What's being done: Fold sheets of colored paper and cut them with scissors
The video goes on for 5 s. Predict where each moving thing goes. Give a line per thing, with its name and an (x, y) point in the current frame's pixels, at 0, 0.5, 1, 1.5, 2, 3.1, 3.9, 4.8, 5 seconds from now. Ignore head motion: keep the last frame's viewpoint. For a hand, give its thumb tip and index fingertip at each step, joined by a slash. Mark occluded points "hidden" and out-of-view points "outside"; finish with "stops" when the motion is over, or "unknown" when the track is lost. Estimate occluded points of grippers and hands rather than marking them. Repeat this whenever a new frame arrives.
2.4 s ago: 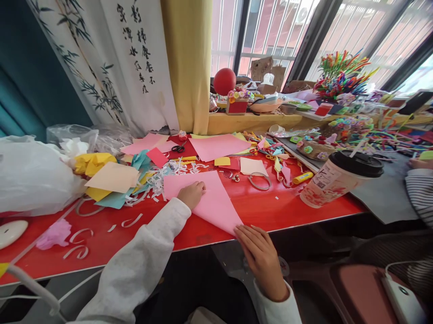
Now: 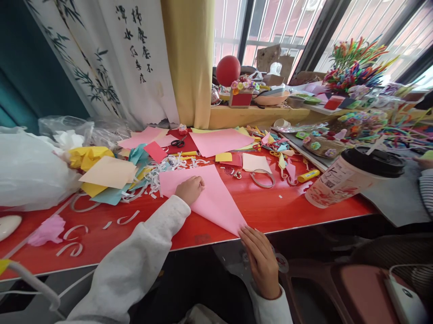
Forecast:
large pink paper sheet: (211, 195) (211, 196) (207, 194) (205, 197) (204, 196) (204, 197) (206, 198) (204, 210) (203, 222)
left hand: (203, 187)/(203, 187) (202, 185)/(203, 186) (240, 267)/(244, 241) (214, 245)/(216, 224) (182, 219)/(187, 207) (180, 221)/(187, 207) (182, 224)/(188, 210) (178, 234)/(184, 212) (163, 227)/(168, 206)
right hand: (246, 245)/(239, 233) (240, 237)/(237, 234) (243, 238)/(238, 237) (243, 239)/(238, 237) (242, 239)/(238, 235) (254, 254)/(250, 255) (243, 246)/(238, 258) (250, 265)/(253, 284) (246, 300)/(248, 319)

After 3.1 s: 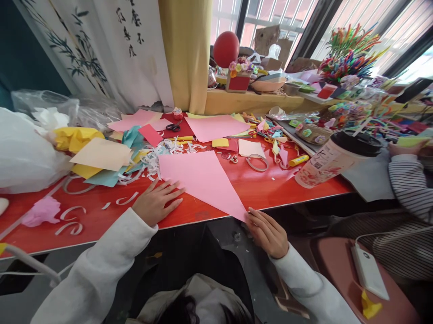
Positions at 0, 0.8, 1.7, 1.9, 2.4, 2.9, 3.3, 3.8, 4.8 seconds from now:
large pink paper sheet: (203, 178) (205, 179) (204, 190) (203, 201) (205, 231) (209, 232) (202, 219) (191, 205) hidden
left hand: (180, 201)/(186, 189) (182, 204)/(187, 192) (179, 213)/(183, 193) (164, 207)/(167, 188) (169, 203)/(175, 196) (155, 191)/(168, 185) (147, 309)/(151, 323) (180, 230)/(198, 233) unknown
right hand: (248, 227)/(246, 228) (240, 219)/(235, 231) (246, 235)/(248, 251) (243, 261)/(244, 277) (239, 263)/(237, 277) (234, 239)/(232, 257) (224, 230)/(223, 244) (195, 244)/(196, 266) (164, 126)/(169, 123)

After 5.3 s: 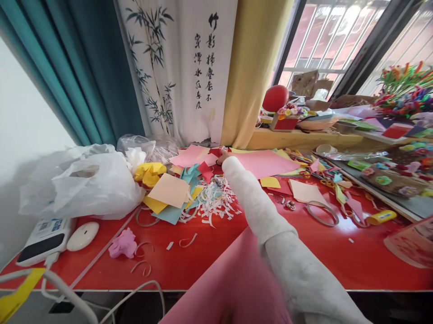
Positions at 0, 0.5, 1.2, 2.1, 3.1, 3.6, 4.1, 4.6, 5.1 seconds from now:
large pink paper sheet: hidden (215, 280) (242, 250) (262, 254) (263, 271) (266, 277) (262, 276) (258, 274) (261, 277)
black-handled scissors: (227, 154) (239, 141) (344, 274) outside outside outside outside outside outside

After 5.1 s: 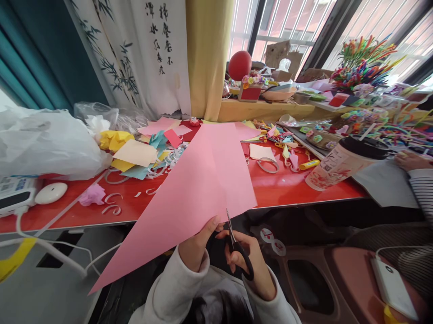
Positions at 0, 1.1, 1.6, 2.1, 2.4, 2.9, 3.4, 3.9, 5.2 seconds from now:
large pink paper sheet: (196, 192) (205, 202) (207, 205) (208, 206) (209, 207) (210, 207) (208, 209) (208, 211) (209, 219)
black-handled scissors: (235, 244) (241, 239) (241, 238) (242, 235) (242, 235) (243, 232) (241, 231) (241, 228) (244, 223)
left hand: (217, 219)/(221, 224) (226, 225)/(227, 233) (229, 226)/(233, 235) unknown
right hand: (230, 255)/(219, 240) (231, 247)/(223, 237) (228, 246)/(227, 238) (229, 241)/(230, 244) (229, 239)/(231, 243) (232, 238)/(231, 243) (229, 236)/(232, 242) (227, 235)/(232, 240) (231, 225)/(232, 228)

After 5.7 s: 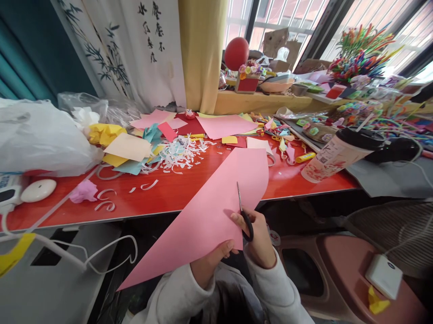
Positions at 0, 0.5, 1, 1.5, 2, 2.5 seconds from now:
large pink paper sheet: (206, 214) (208, 219) (210, 221) (210, 223) (212, 226) (213, 230)
black-handled scissors: (243, 213) (245, 210) (246, 205) (247, 202) (248, 198) (249, 194)
left hand: (233, 240)/(235, 248) (236, 244)/(238, 254) (237, 246)/(240, 259) (238, 249)/(240, 261) (240, 251)/(242, 264) (241, 253)/(244, 266)
right hand: (229, 216)/(229, 217) (231, 212)/(232, 216) (232, 206)/(232, 210) (232, 202)/(232, 206) (234, 199)/(237, 207) (233, 197)/(235, 200)

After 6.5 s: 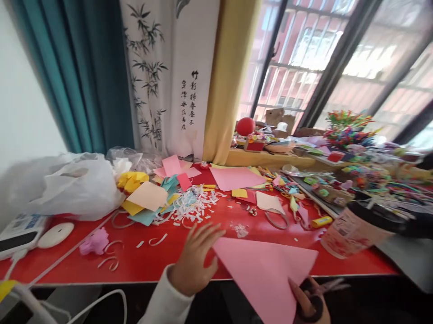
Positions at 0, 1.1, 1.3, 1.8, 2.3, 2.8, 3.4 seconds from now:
large pink paper sheet: (267, 273) (212, 236) (222, 244) (246, 281) (249, 286) (228, 251) (227, 249)
black-handled scissors: (321, 293) (284, 244) stops
left hand: (218, 257)/(229, 235) (185, 257)/(191, 244) (196, 273)/(198, 247) (206, 301)/(199, 263) (200, 276)/(205, 277) (200, 264)/(192, 268) (201, 259)/(191, 237)
right hand: (287, 283)/(288, 275) (290, 245)/(280, 231) (283, 242)/(279, 219) (264, 306)/(245, 296) (268, 299)/(256, 298) (260, 259)/(261, 252) (232, 279)/(229, 260)

